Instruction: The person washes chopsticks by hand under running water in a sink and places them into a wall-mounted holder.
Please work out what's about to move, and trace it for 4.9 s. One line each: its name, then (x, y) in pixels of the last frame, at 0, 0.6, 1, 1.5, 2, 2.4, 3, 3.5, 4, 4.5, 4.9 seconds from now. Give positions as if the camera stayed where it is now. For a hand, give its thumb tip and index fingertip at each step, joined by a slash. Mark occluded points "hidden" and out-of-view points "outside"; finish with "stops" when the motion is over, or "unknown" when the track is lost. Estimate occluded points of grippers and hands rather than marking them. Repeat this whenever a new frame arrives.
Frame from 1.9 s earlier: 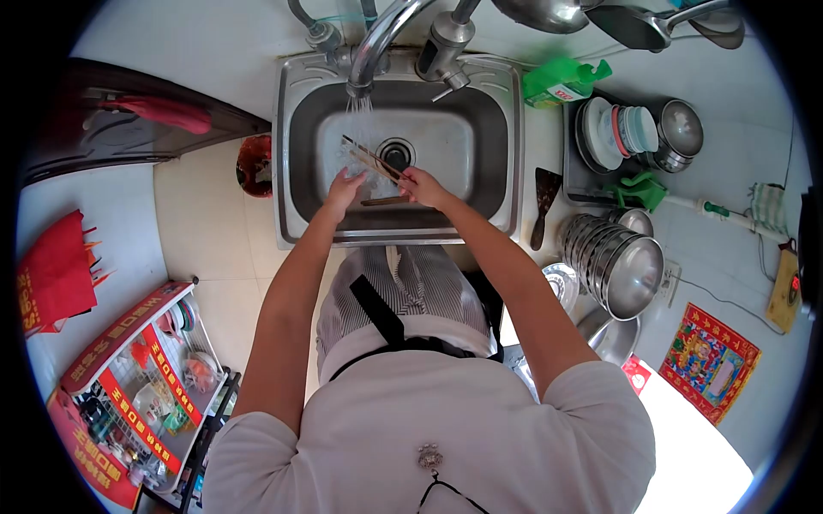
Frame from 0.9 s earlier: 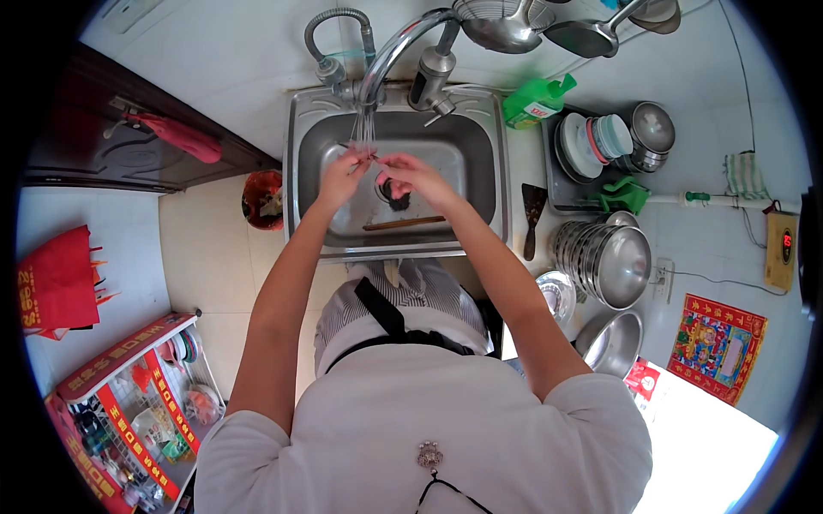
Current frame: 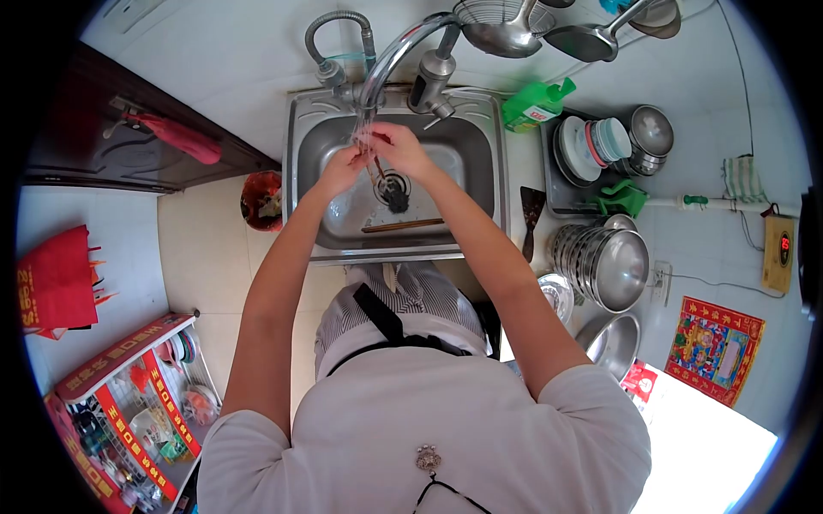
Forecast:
bunch of wooden chopsticks: (373, 157) (369, 161) (366, 164) (366, 174) (368, 178) (369, 178) (351, 150) (324, 117) (308, 125) (306, 135) (302, 130)
left hand: (371, 155)/(375, 155) (371, 153)/(373, 150) (373, 164)/(372, 161) (374, 161)/(375, 162) (375, 154)/(377, 160) (368, 157)/(371, 162) (346, 135)/(351, 126) (327, 113)/(327, 107) (299, 118)/(300, 112) (301, 130)/(302, 127) (290, 123)/(290, 120)
right hand: (368, 140)/(360, 137) (367, 127)/(356, 129) (367, 128)/(361, 135) (376, 123)/(365, 135) (372, 122)/(361, 131) (355, 131)/(349, 141) (376, 147)/(370, 152) (371, 134)/(366, 150) (376, 132)/(368, 147) (363, 136)/(356, 145) (354, 129)/(355, 148)

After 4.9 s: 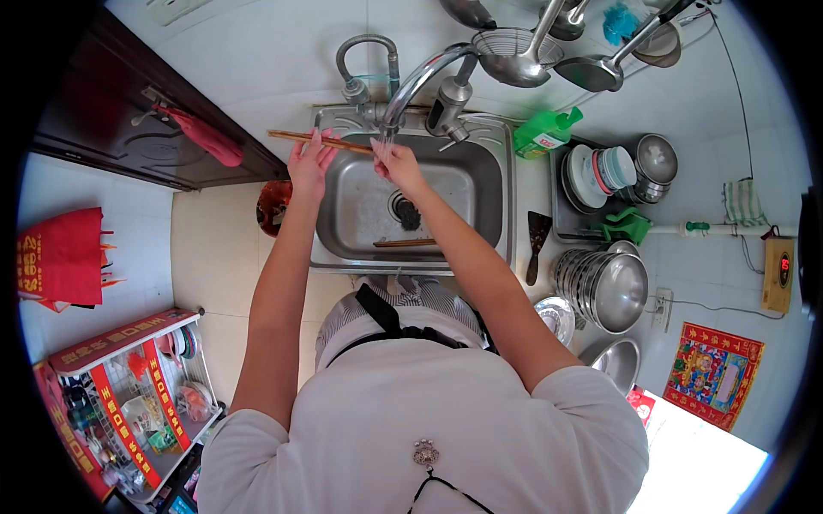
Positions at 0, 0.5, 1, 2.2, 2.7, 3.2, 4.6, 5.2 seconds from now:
bunch of wooden chopsticks: (327, 141) (337, 144) (362, 145) (412, 175) (409, 177) (379, 165) (392, 176) (383, 171)
left hand: (317, 135)/(316, 131) (331, 138)/(329, 138) (372, 143)/(375, 141) (381, 135)/(383, 144) (374, 142)/(390, 147) (370, 140)/(376, 138) (388, 143)/(384, 163) (389, 159)/(397, 155)
right hand: (375, 145)/(375, 164) (392, 148)/(388, 154) (389, 159)/(389, 169) (427, 190)/(424, 191) (423, 193)/(421, 195) (397, 175)/(395, 180) (396, 175)/(391, 201) (392, 176)/(385, 172)

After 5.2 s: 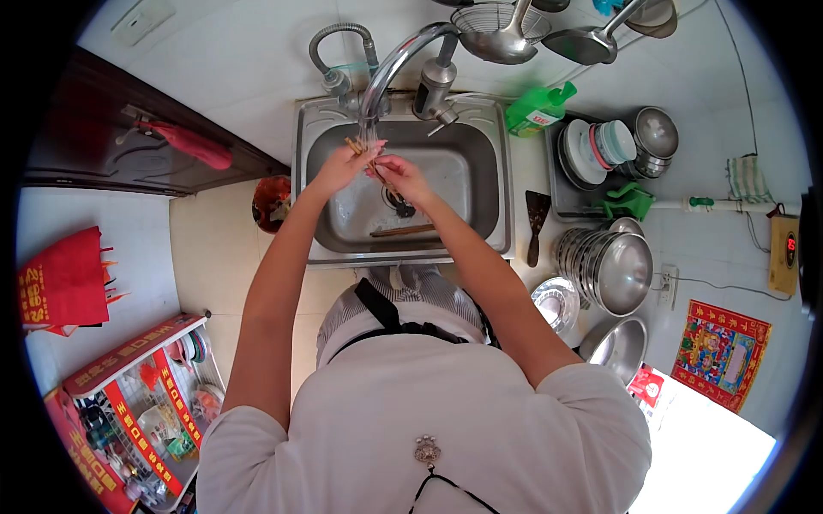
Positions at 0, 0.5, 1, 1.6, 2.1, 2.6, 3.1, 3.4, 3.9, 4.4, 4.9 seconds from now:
bunch of wooden chopsticks: (369, 162) (370, 161) (372, 169) (372, 165) (371, 168) (369, 164) (419, 169) (441, 177) hidden hidden hidden
left hand: (374, 150)/(383, 145) (379, 152)/(380, 152) (382, 147)/(387, 147) (385, 143)/(388, 147) (395, 155)/(401, 155) (379, 153)/(383, 144) (434, 166)/(434, 158) (457, 175)/(467, 167) unknown
right hand: (379, 167)/(372, 163) (379, 167)/(376, 160) (377, 164)/(371, 157) (376, 161)/(371, 153) (367, 172)/(363, 158) (362, 165)/(356, 159) (415, 177)/(421, 173) (439, 179)/(443, 175) unknown

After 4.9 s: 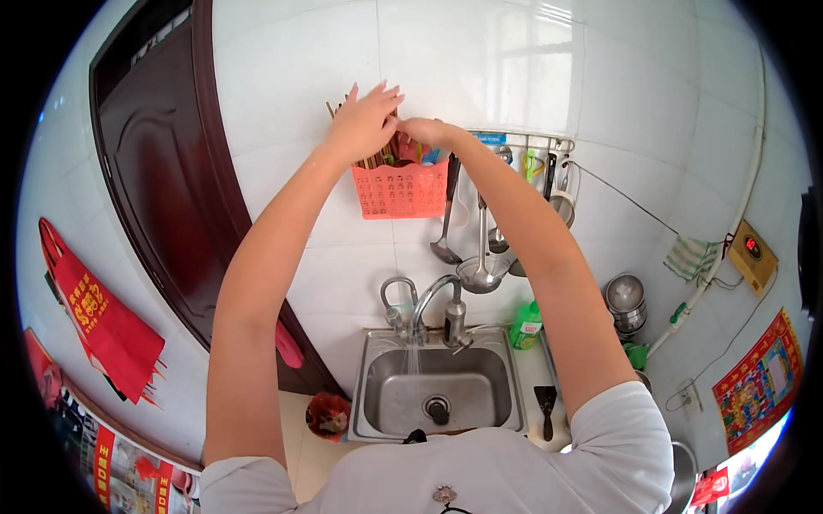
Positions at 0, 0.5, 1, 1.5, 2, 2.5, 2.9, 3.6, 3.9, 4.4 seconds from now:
few wooden chopsticks: (443, 430) (443, 430) (443, 430) (443, 430) (429, 436) (420, 391) (417, 380) (436, 377) (444, 381) (415, 358)
left hand: (395, 114)/(399, 90) (381, 162)/(392, 124) (385, 343)/(381, 318) (417, 418)/(417, 407) (415, 433)/(416, 431) (409, 392)/(404, 395) (404, 359)/(407, 361) (397, 343)/(408, 351) (407, 344)/(410, 352) (391, 339)/(401, 345)
right hand: (391, 126)/(396, 142) (397, 162)/(397, 129) (447, 339)/(447, 327) (445, 421)/(442, 418) (443, 436)/(444, 435) (424, 392)/(424, 399) (420, 379)/(416, 385) (438, 381)/(436, 389) (447, 385)/(444, 393) (425, 366)/(421, 374)

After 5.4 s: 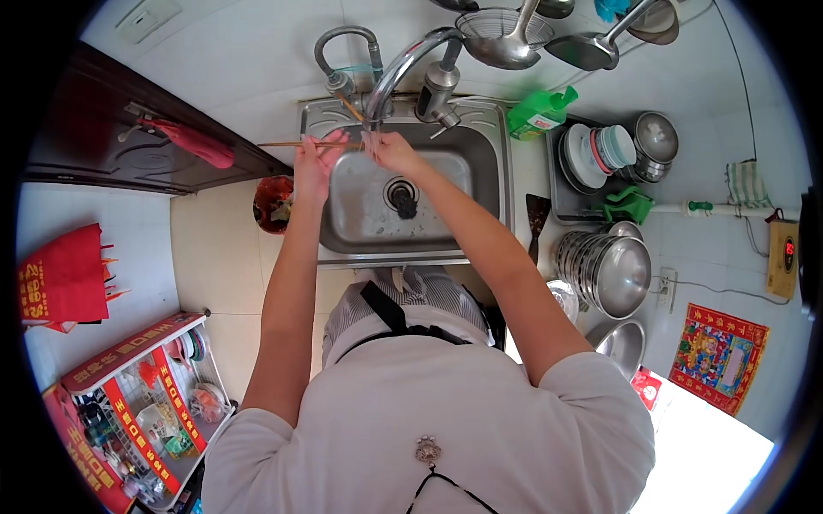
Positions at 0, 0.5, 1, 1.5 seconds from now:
few wooden chopsticks: (337, 140) (336, 142) (355, 164) (368, 177)
left hand: (306, 137)/(320, 143) (313, 134)/(327, 141) (372, 173)/(358, 177) (382, 191)/(365, 189)
right hand: (363, 138)/(367, 154) (363, 141)/(363, 154) (355, 115)/(346, 122) (369, 128)/(360, 143)

